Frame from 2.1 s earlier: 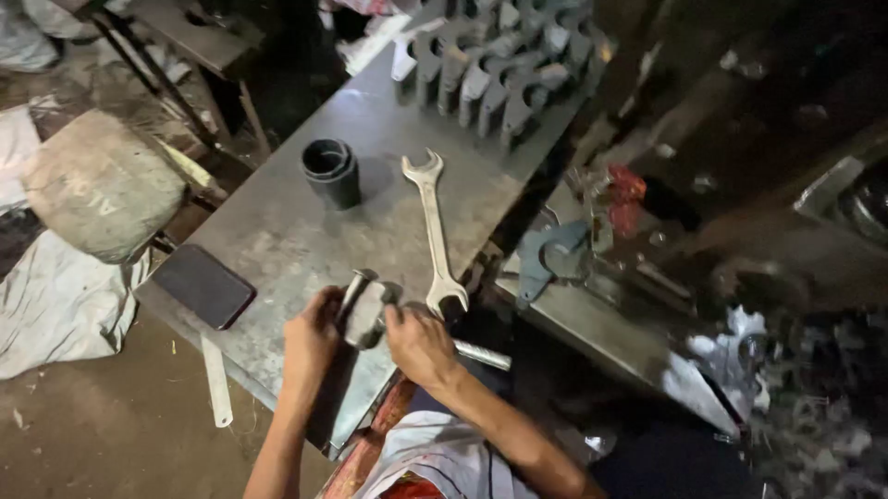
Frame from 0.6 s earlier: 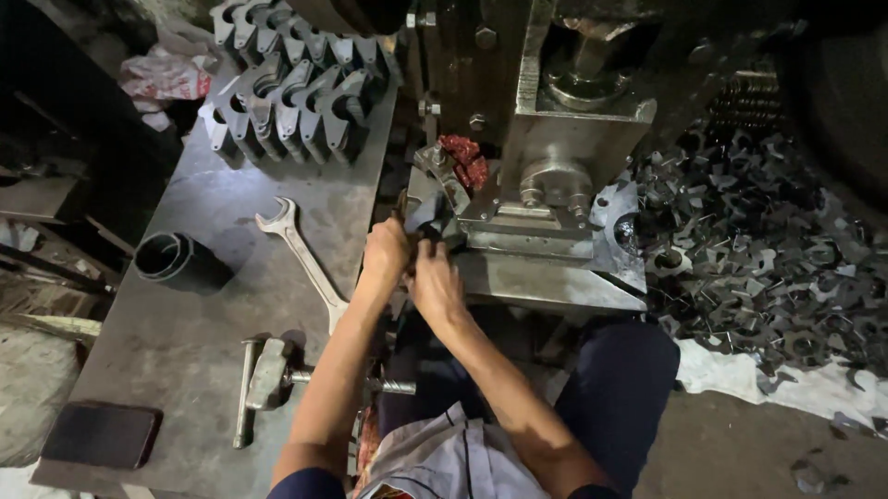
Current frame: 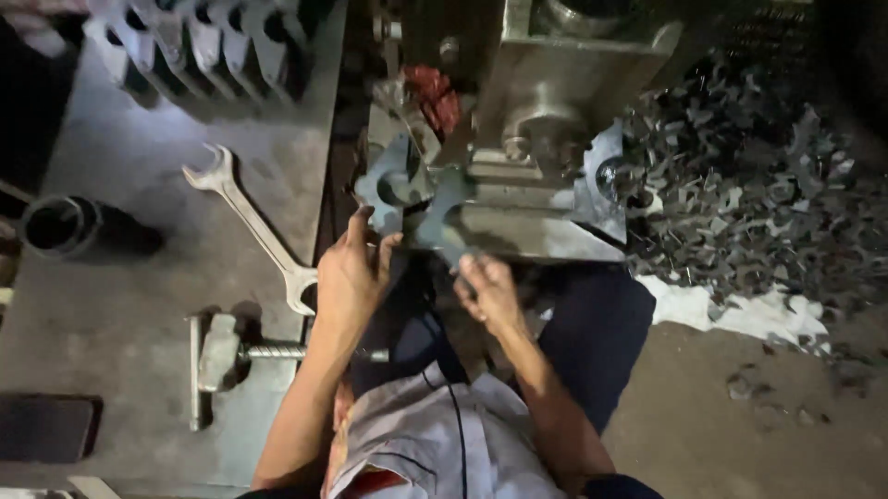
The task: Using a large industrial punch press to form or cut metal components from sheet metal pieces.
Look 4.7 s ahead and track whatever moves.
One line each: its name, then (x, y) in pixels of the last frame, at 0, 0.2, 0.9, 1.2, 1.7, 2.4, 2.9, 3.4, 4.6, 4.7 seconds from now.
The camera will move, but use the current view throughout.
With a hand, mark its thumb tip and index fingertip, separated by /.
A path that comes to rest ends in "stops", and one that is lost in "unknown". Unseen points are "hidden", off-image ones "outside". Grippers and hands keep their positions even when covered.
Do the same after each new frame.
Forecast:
grey sheet metal bracket: (444, 215) (481, 211) (495, 217) (494, 203) (477, 198) (521, 205) (516, 209) (535, 261) (535, 213) (540, 214)
bent sheet metal piece: hidden hidden hidden hidden hidden hidden hidden (484, 220) (496, 339) (492, 342)
left hand: (396, 236)/(369, 210) (416, 302)/(398, 288) (452, 395)/(467, 367) (464, 393)/(478, 367) (472, 396)/(486, 365) (494, 228)/(506, 203) (501, 230)/(506, 216) (491, 225)/(494, 225) (503, 339)/(508, 321) (500, 344)/(505, 328)
right hand: (465, 262)/(457, 276) (491, 243)/(489, 245) (515, 231)/(508, 249) (512, 222)/(506, 244) (494, 216)/(491, 234) (540, 238)/(508, 229) (543, 250)/(526, 249) (550, 259)/(536, 250) (510, 245)/(500, 234) (515, 244)/(504, 235)

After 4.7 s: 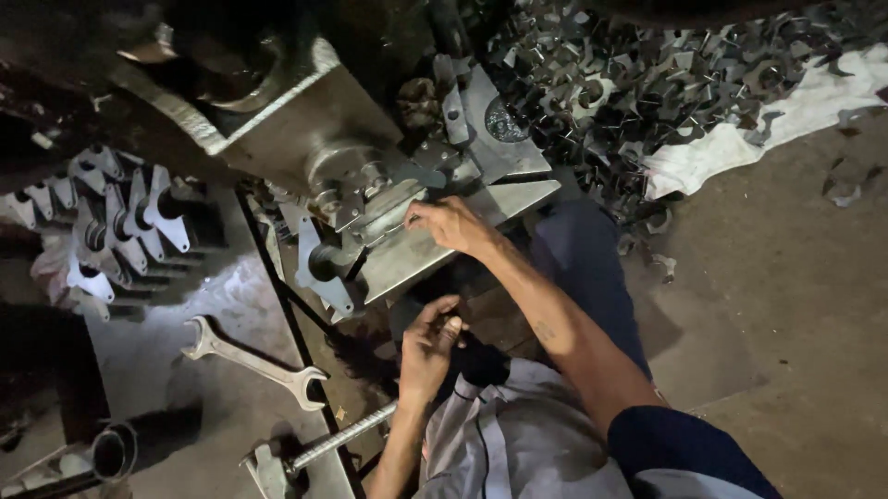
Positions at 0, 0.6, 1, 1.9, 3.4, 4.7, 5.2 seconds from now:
black cylindrical sleeve: (130, 446) (130, 446) (130, 446) (89, 439) (251, 467) (162, 421) (103, 469)
grey sheet metal bracket: (425, 180) (444, 148) (430, 256) (423, 317) (382, 360) hidden hidden
bent sheet metal piece: (452, 322) (427, 325) (412, 317) (430, 339) (387, 386) hidden hidden
left hand: (459, 320)/(459, 302) (437, 327)/(434, 309) (417, 320)/(415, 305) (165, 400)/(88, 462) (355, 418)/(300, 346) (226, 425)/(195, 409) (194, 413)/(116, 448)
right hand: (427, 218)/(408, 220) (434, 174)/(434, 162) (432, 265)/(424, 243) (429, 358)/(414, 272) (411, 391)/(348, 329) (613, 260)/(589, 175) (525, 262)/(528, 249)

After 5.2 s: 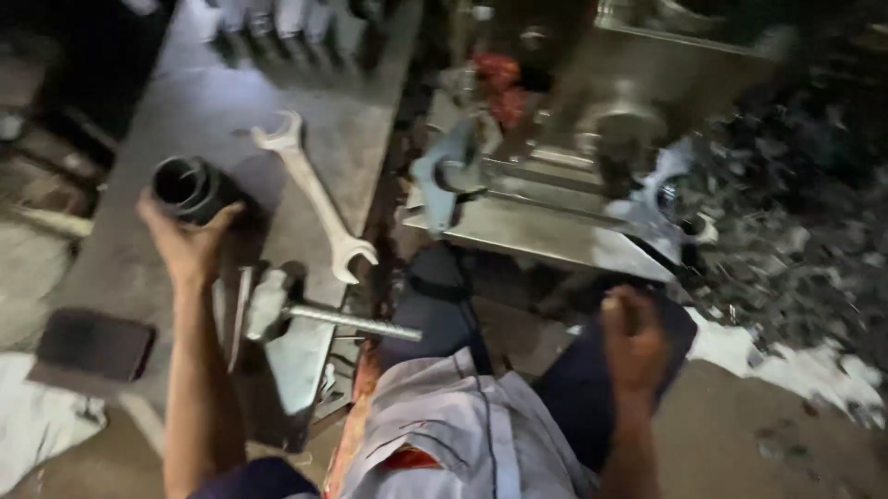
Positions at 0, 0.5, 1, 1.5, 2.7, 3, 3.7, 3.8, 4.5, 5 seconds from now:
hammer with ribbed steel handle: (302, 312) (302, 312) (269, 308) (291, 288) (635, 360) (721, 377) (761, 293) (767, 280) (791, 396) (813, 427)
long steel pin with head: (240, 316) (240, 316) (247, 294) (211, 246) (740, 33) outside outside outside outside outside
left hand: (236, 211)/(158, 187) (268, 234)/(198, 207) (254, 300)/(243, 292) (249, 251)/(241, 251) (779, 103)/(739, 66) (824, 52)/(811, 11) (871, 30)/outside (863, 32)/outside (786, 19)/(783, 0) (803, 15)/outside
right hand: (613, 301)/(619, 294) (415, 354)/(418, 311) (337, 343)/(337, 307) (340, 309)/(328, 279) unknown

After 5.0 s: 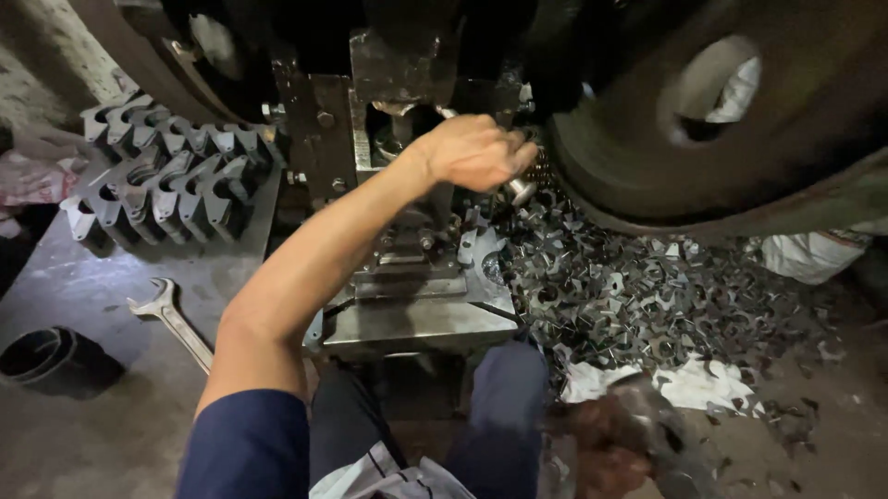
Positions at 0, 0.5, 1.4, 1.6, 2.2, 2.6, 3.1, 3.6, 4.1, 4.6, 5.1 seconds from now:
hammer with ribbed steel handle: (652, 437) (845, 441) (453, 442) (409, 442) (406, 471) (404, 464) (423, 425) (432, 437) (464, 457) (472, 481) (479, 480)
long steel pin with head: (486, 154) (500, 147) (91, 415) (85, 432) (210, 345) (188, 407) outside outside outside outside outside
large double open-ended wrench: (186, 333) (186, 333) (186, 333) (186, 333) (180, 353) (161, 401) (222, 473) outside outside outside outside
left hand: (513, 162)/(512, 152) (528, 157)/(523, 147) (107, 390)/(96, 355) (105, 430)/(82, 418) (214, 351)/(203, 360) (209, 416)/(194, 412) outside outside outside outside outside
right hand: (590, 404)/(564, 396) (530, 261)/(501, 265) unknown

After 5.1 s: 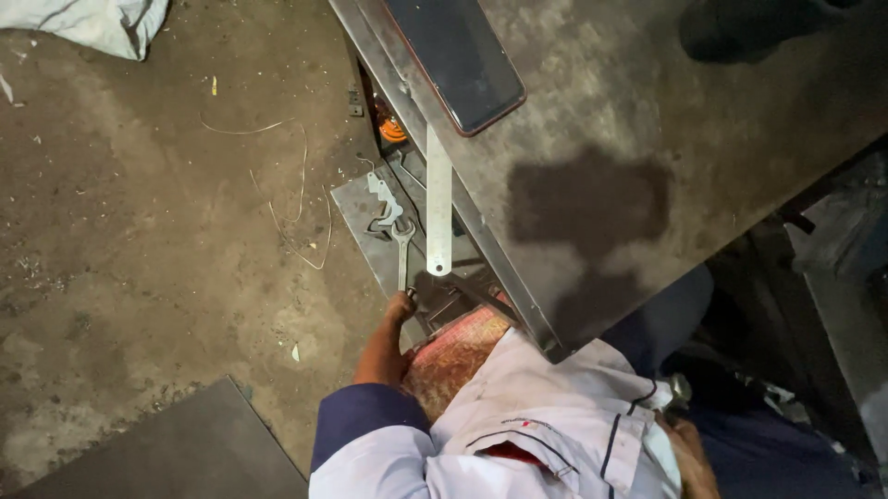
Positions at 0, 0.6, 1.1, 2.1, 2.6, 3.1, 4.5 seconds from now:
hammer with ribbed steel handle: (674, 394) (671, 384) (646, 399) (359, 270) (420, 263) (425, 248) hidden
long steel pin with head: (412, 297) (420, 279) (441, 254) (441, 254) (441, 254) hidden hidden
left hand: (417, 294)/(413, 296) (424, 285)/(422, 276) (465, 332)/(472, 320) (361, 268)/(347, 266) (430, 266)/(422, 270) (433, 252)/(432, 236) (503, 262)/(506, 253)
right hand: (656, 411)/(650, 417) (650, 404)/(641, 413) (639, 436)/(659, 416) (561, 355)/(552, 338) (653, 342)/(647, 336) (650, 335)/(643, 330) (668, 295)/(658, 291)

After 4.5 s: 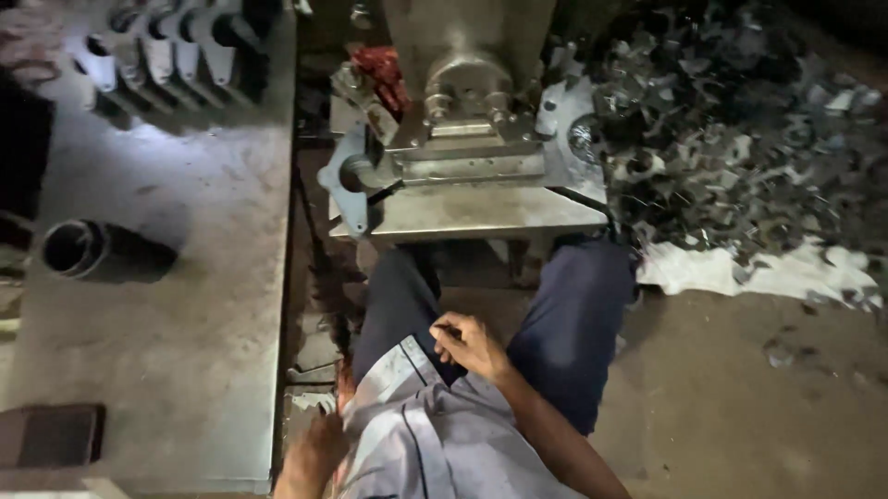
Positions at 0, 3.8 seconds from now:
grey sheet metal bracket: (343, 177) (407, 277)
left hand: (347, 443)/(341, 435) (392, 297)/(408, 299)
right hand: (432, 331)/(431, 333) (422, 304)/(427, 303)

